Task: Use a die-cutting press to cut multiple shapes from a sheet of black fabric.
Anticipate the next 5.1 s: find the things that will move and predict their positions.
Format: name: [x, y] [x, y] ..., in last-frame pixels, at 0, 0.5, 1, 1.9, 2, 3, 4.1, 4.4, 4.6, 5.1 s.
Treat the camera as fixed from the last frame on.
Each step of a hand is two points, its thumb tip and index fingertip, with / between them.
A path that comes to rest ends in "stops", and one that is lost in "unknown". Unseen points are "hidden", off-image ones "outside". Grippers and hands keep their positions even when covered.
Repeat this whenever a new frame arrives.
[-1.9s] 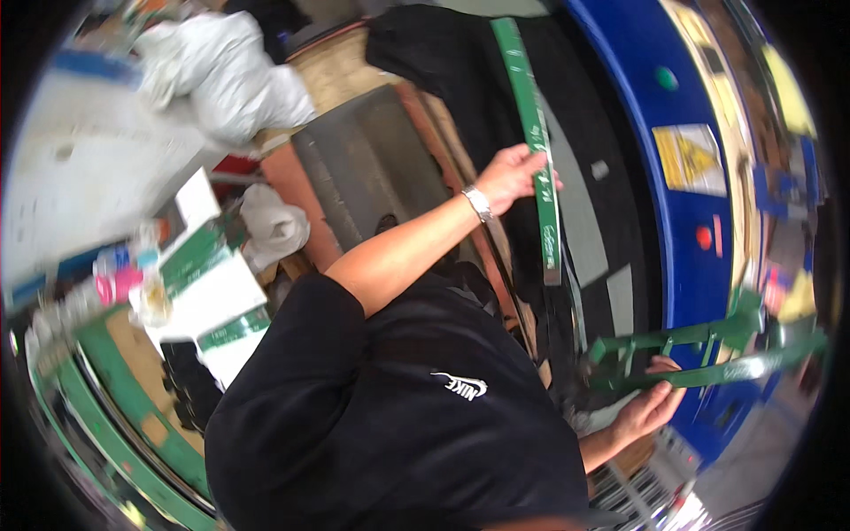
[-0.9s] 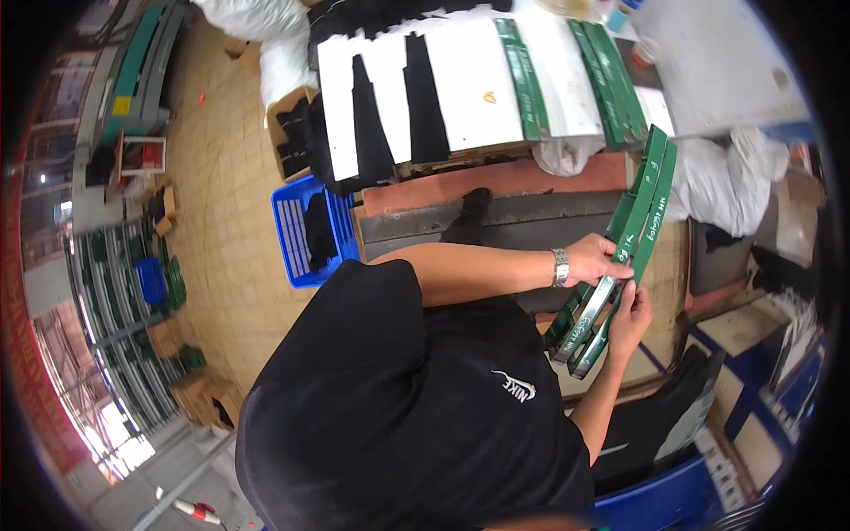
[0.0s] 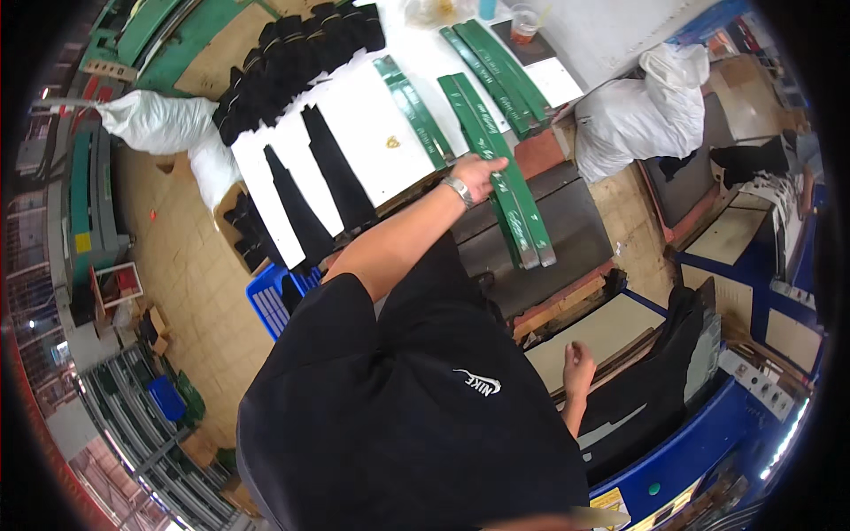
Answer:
long green cutting die: [494, 174] [451, 97] [460, 95] [462, 89] [462, 89] hidden hidden hidden hidden hidden
long green cutting die: [509, 167] [464, 92] [474, 88] [472, 83] [472, 83] hidden hidden hidden hidden hidden
black fabric sheet: [644, 396] [644, 396] [644, 396] [644, 396] [644, 396] [552, 444] [541, 476] [534, 476] [531, 476] [526, 482]
left hand: [505, 159]/[501, 156] [471, 99]/[467, 98] [447, 94]/[449, 93] [494, 109]/[490, 109] [506, 121]/[502, 120] [665, 279]/[676, 271] [672, 288]/[678, 273] [674, 278]/[679, 262] stops
right hand: [569, 344]/[574, 342] [532, 364]/[536, 364] [509, 336]/[513, 341] [465, 396]/[469, 405] [463, 393]/[469, 402] [457, 391]/[457, 395] [355, 456]/[346, 462] [353, 456]/[341, 460] [342, 458]/[329, 456] [348, 469]/[339, 464]

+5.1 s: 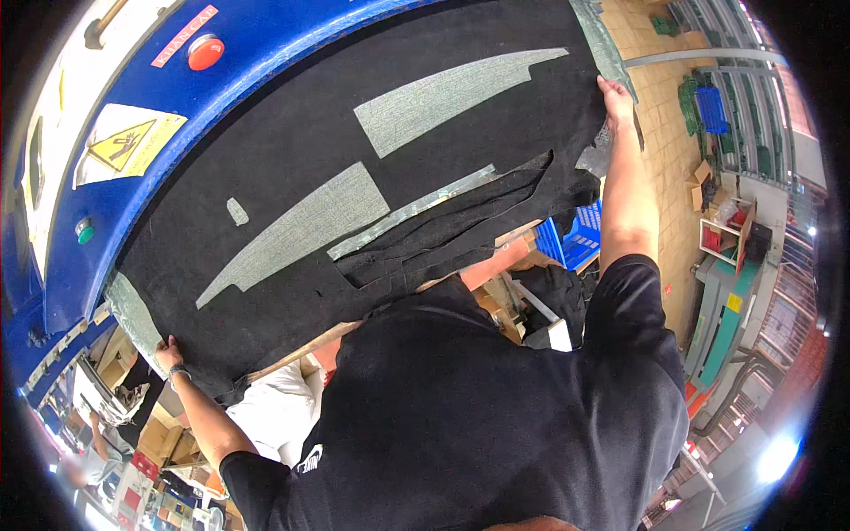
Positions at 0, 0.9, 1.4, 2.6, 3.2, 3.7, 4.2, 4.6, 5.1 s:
black fabric sheet: [332, 179] [326, 191] [327, 208] [374, 182] [362, 206] [362, 206] [356, 206] [366, 194] [373, 183]
left hand: [168, 331]/[168, 343] [164, 343]/[161, 348] [182, 355]/[181, 363] [297, 300]/[277, 285] [314, 296]/[290, 281] [315, 301]/[302, 299] [341, 279]/[325, 265] [336, 280]/[319, 266] [335, 283]/[318, 269]
right hand: [593, 76]/[599, 81] [587, 76]/[597, 82] [619, 97]/[629, 100] [569, 22]/[582, 30] [582, 1]/[580, 3] outside/[585, 4] [557, 11]/[558, 18] [593, 5]/[603, 11] [590, 13]/[586, 19]

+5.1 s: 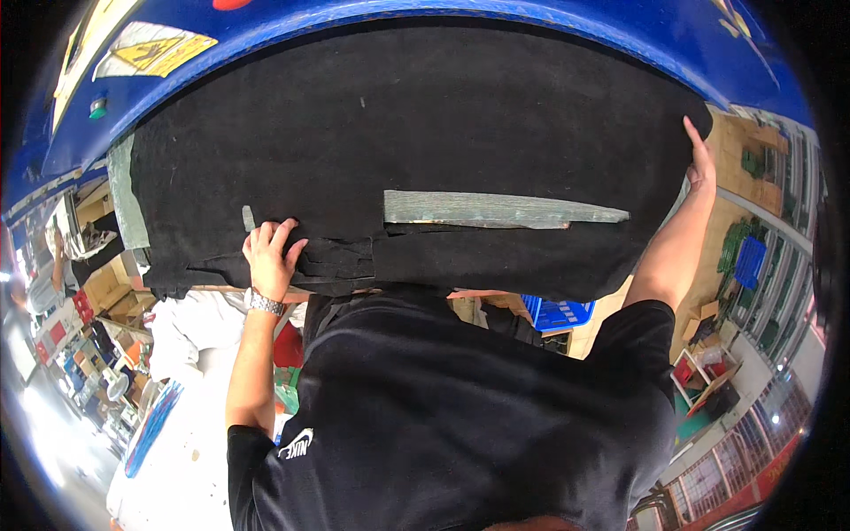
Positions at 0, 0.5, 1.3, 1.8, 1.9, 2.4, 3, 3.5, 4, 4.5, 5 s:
black fabric sheet: [385, 166] [391, 158] [383, 156] [367, 157] [368, 157] [370, 170] [398, 160] [366, 156] [383, 158] [373, 156] [373, 150]
left hand: [301, 241]/[292, 222] [300, 241]/[290, 220] [164, 178]/[156, 177] [166, 102]/[155, 105] [168, 100]/[158, 96] [171, 99]/[167, 95] [148, 116]/[140, 109] [226, 223]/[214, 204] [326, 246]/[315, 217] [330, 251]/[319, 220] [345, 255]/[332, 231]
right hand: [690, 120]/[683, 123] [690, 133]/[711, 141] [575, 102]/[593, 80] [398, 172]/[420, 120] [385, 165]/[406, 113] [361, 163]/[390, 116] [367, 168]/[389, 130] [684, 184]/[684, 186] [652, 131]/[664, 132] [688, 192]/[694, 198] [541, 118]/[568, 78]

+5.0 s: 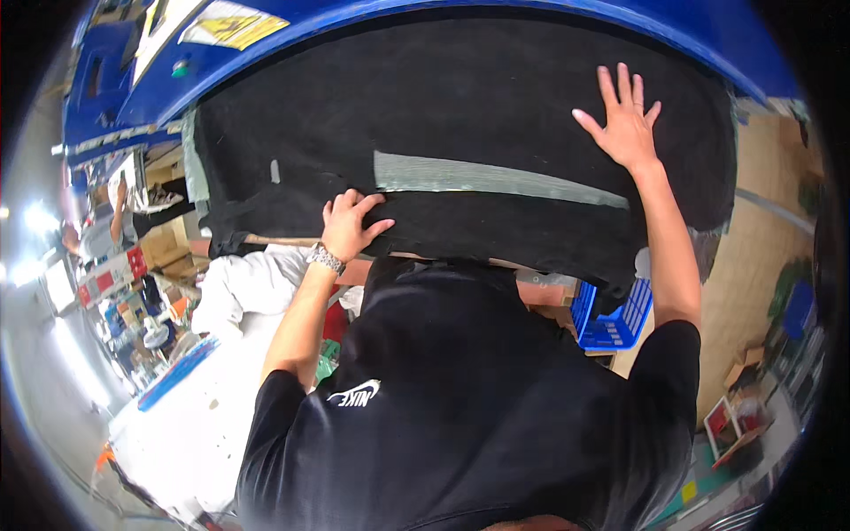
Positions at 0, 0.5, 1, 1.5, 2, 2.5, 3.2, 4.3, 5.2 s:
green shield-shaped cutting die: hidden hidden hidden hidden outside [432, 87] [439, 92] stops
left hand: [390, 224]/[381, 201] [385, 245]/[371, 220] [375, 248]/[368, 237] [377, 249]/[370, 237] [358, 234]/[353, 221] [361, 167]/[360, 155] [410, 118]/[396, 83] [404, 127]/[392, 94] [395, 125]/[382, 93]
right hand: [579, 107]/[602, 68] [374, 199]/[356, 156] [357, 103]/[337, 65] unknown

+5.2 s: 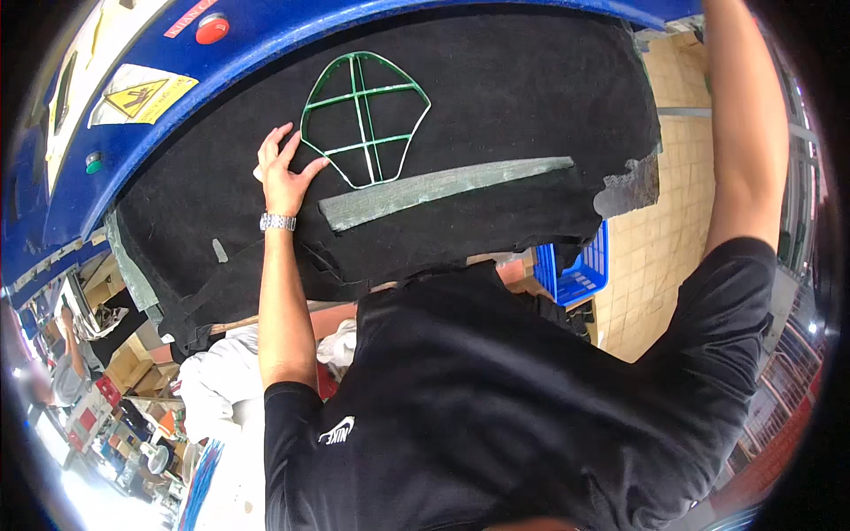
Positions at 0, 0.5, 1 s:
green shield-shaped cutting die: [518, 10] [531, 94] [492, 106]

